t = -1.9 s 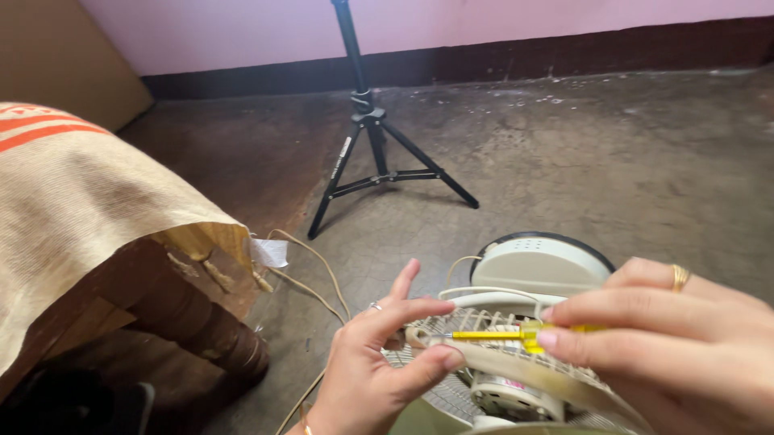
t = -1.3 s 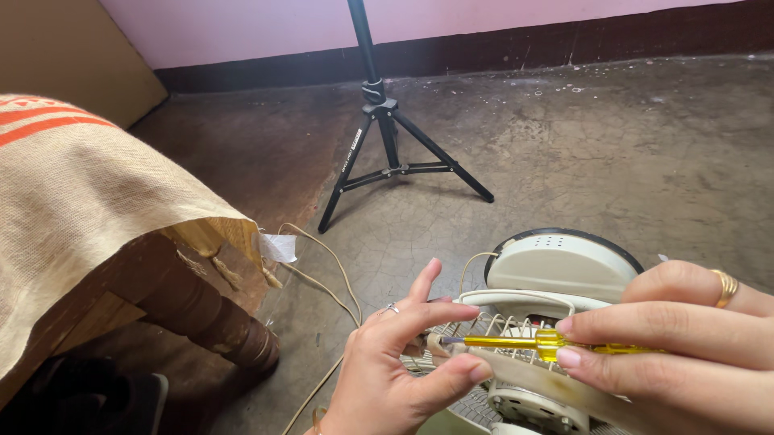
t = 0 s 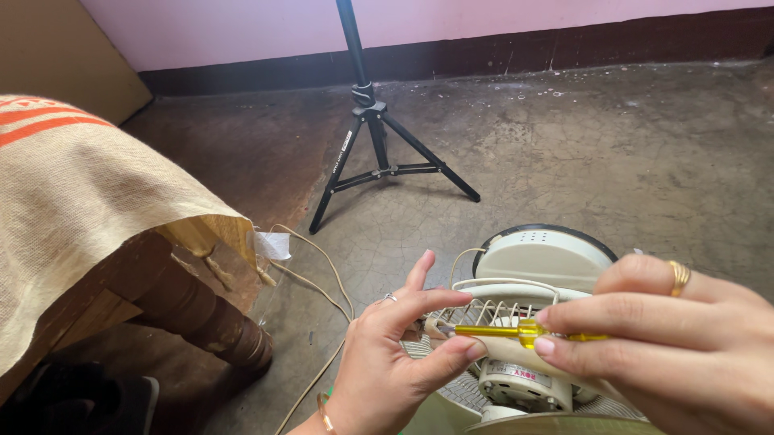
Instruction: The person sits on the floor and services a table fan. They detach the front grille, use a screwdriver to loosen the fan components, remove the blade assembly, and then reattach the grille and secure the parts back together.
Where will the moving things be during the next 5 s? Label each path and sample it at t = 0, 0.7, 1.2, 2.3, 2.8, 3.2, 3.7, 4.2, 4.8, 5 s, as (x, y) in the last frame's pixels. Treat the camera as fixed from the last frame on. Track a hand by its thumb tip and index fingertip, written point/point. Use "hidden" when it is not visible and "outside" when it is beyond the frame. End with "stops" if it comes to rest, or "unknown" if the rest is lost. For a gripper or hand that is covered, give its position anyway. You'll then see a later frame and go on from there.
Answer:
yellow screwdriver: (522, 332) (497, 319) (500, 303) (504, 303) (532, 299) (610, 304) (522, 260) (521, 257) (564, 259) (561, 258)
cream fan grille rim ring: (526, 387) (549, 413) (544, 428) (547, 434) (547, 431) (544, 434) outside outside (571, 430) outside
left hand: (474, 352)/(465, 303) (475, 332)/(466, 291) (481, 324)/(470, 278) (496, 320)/(481, 268) (500, 319)/(471, 247) (525, 320)/(441, 215) (560, 324)/(455, 218) (561, 322)/(412, 220) (488, 327)/(467, 260) (532, 364)/(472, 291)
right hand: (570, 368)/(551, 335) (561, 367)/(521, 315) (519, 301)/(541, 295) (542, 340)/(531, 310) (525, 297)/(564, 319) (571, 325)/(585, 301) (517, 290)/(503, 266) (508, 303)/(484, 285) (543, 306)/(510, 292) (540, 306)/(512, 292)

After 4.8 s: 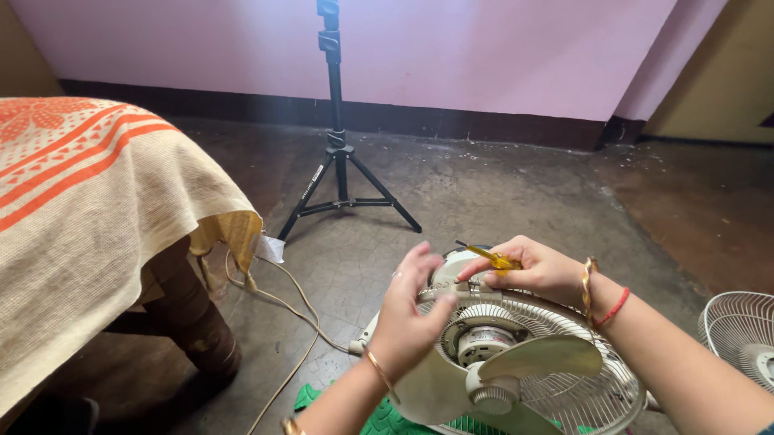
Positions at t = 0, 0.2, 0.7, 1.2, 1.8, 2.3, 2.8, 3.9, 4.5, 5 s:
yellow screwdriver: (495, 257) (493, 258) (497, 245) (524, 222) (543, 288) (539, 299) (635, 286) (660, 421) stops
cream fan grille rim ring: (502, 362) (504, 369) (505, 371) (505, 364) (505, 363) (499, 363) (490, 364) (505, 351) (516, 350) (514, 357)
small metal nut: hidden hidden hidden hidden hidden hidden hidden hidden (556, 222) (496, 263)
left hand: (450, 302)/(434, 259) (478, 323)/(437, 281) (509, 289)/(445, 277) (490, 285)/(439, 274) (479, 293)/(431, 279) (478, 296)/(430, 281) (465, 295)/(414, 281) (463, 303)/(415, 285) (535, 282)/(476, 268) (551, 279)/(487, 262)
right hand: (484, 285)/(462, 280) (482, 286)/(463, 282) (483, 275)/(487, 273) (522, 247)/(510, 231) (550, 298)/(535, 280) (538, 317)/(544, 304) (612, 305)/(603, 300) (625, 298)/(619, 298) (573, 227)/(562, 223) (502, 262)/(497, 256)

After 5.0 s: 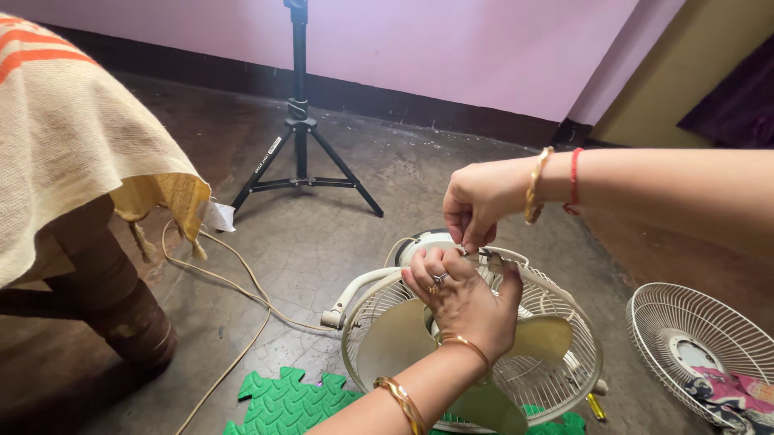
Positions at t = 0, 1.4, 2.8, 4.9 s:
cream fan grille rim ring: (474, 344) (475, 342) (470, 344) (458, 338)
left hand: (515, 269)/(454, 249) (517, 268)/(455, 248) (503, 272)/(442, 249) (460, 269)/(407, 256)
right hand: (469, 250)/(464, 244) (467, 253)/(473, 247) (454, 256)/(462, 253) (574, 320)/(573, 313)

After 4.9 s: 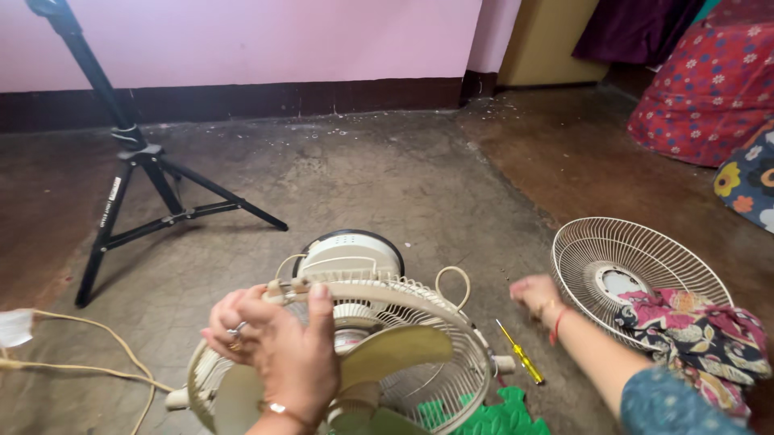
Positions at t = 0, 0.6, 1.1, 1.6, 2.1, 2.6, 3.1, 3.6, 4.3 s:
cream fan grille rim ring: (341, 365) (352, 356) (354, 355) (364, 350) stops
small metal nut: hidden (507, 289) (472, 240) (320, 249) (333, 249) (340, 250) (343, 252) (339, 249) (329, 237)
left hand: (325, 288)/(267, 287) (335, 286)/(277, 281) (342, 279)/(282, 275) (384, 254)/(321, 251) (388, 249)/(322, 251) stops
right hand: (494, 285)/(492, 278) (494, 272)/(500, 263) (467, 229)/(463, 230) (319, 243)/(323, 246) (333, 246)/(337, 244) (339, 251)/(351, 236) (341, 253)/(352, 236) (336, 246)/(347, 241) (326, 240)/(336, 238)

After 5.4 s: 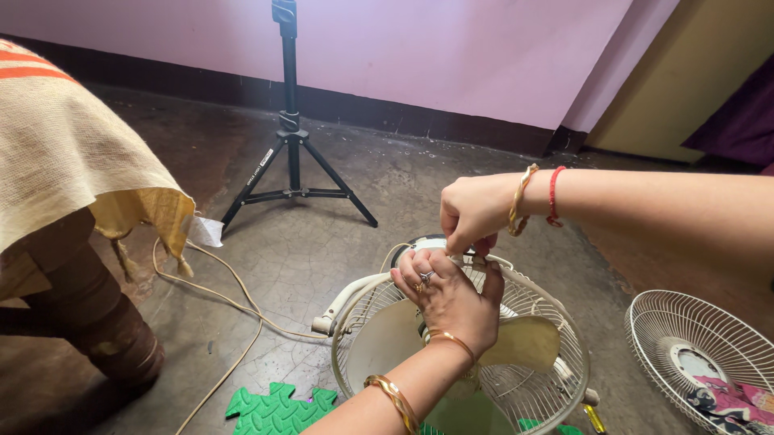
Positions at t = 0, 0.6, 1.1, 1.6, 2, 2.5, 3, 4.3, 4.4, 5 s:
right hand: (453, 250)/(466, 252) (448, 251)/(456, 249) (436, 252)/(442, 250) (441, 252)/(451, 244) (447, 250)/(452, 248) (449, 239)/(449, 243) (447, 240)/(451, 247) (450, 252)/(462, 243) (449, 253)/(458, 245) (447, 251)/(455, 248)

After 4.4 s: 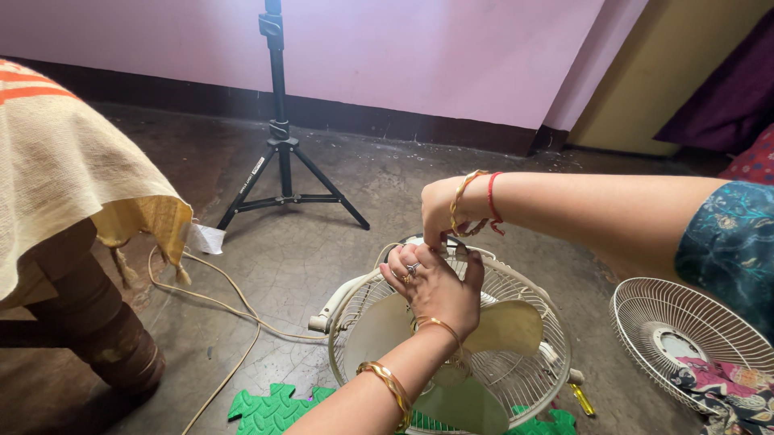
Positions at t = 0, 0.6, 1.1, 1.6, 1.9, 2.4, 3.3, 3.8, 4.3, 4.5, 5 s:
left hand: (477, 254)/(424, 244) (478, 254)/(421, 246) (475, 255)/(417, 247) (474, 274)/(425, 247) (438, 252)/(435, 249) (437, 248)/(435, 247) (429, 246)/(429, 248) (430, 249)/(427, 244) (429, 249)/(429, 245) (428, 257)/(425, 244) (458, 257)/(409, 241)
right hand: (437, 249)/(446, 240) (435, 246)/(443, 244) (432, 245)/(437, 240) (452, 254)/(449, 245) (452, 253)/(447, 248) (449, 253)/(446, 248) (442, 254)/(439, 249) (443, 255)/(440, 250) (438, 255)/(436, 246) (442, 265)/(450, 235) (476, 216)/(454, 203)

